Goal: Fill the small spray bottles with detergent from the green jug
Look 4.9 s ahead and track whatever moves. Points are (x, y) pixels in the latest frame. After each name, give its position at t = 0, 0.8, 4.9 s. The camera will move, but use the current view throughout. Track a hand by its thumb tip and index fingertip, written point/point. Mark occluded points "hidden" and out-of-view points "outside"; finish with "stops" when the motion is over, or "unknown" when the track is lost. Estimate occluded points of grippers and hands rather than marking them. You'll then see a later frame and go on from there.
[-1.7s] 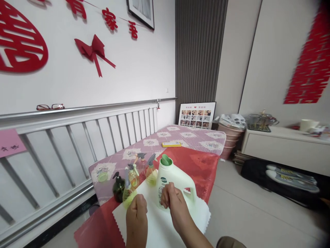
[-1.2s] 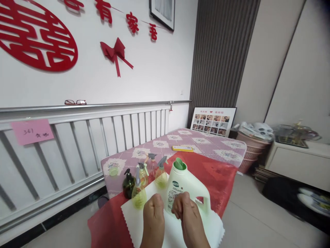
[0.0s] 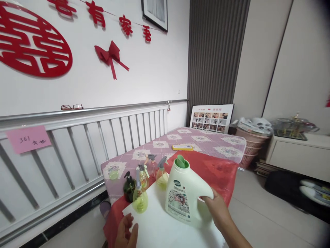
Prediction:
ribbed yellow-green spray bottle: (140, 200) (140, 195) outside
gray and pale green trigger spray head: (138, 180) (137, 180) (226, 217)
right hand: (201, 195)/(196, 188) (202, 199)/(198, 197) (204, 223)/(203, 208)

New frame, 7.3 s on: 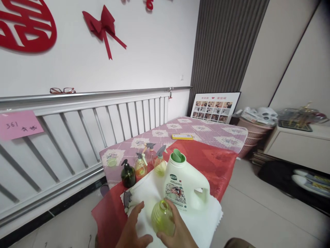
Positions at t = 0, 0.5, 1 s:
left hand: (144, 236)/(141, 205) (158, 232)/(146, 203) unknown
right hand: (161, 237)/(162, 201) (184, 218)/(183, 204) (195, 187)/(194, 180)

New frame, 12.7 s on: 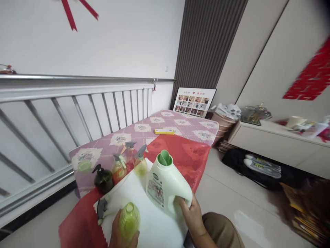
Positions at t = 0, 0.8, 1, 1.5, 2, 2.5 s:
pale green detergent jug: (168, 185) (168, 187) (168, 186) (169, 184) (188, 190) (195, 199)
ribbed yellow-green spray bottle: (129, 221) (139, 200) (140, 203) stops
left hand: (132, 224)/(118, 209) (142, 207)/(130, 190) (141, 209)/(131, 192) stops
right hand: (179, 195)/(179, 191) (178, 195)/(178, 191) (178, 196)/(180, 190) (179, 187)/(180, 181) (194, 185)/(193, 177) (193, 185)/(197, 189)

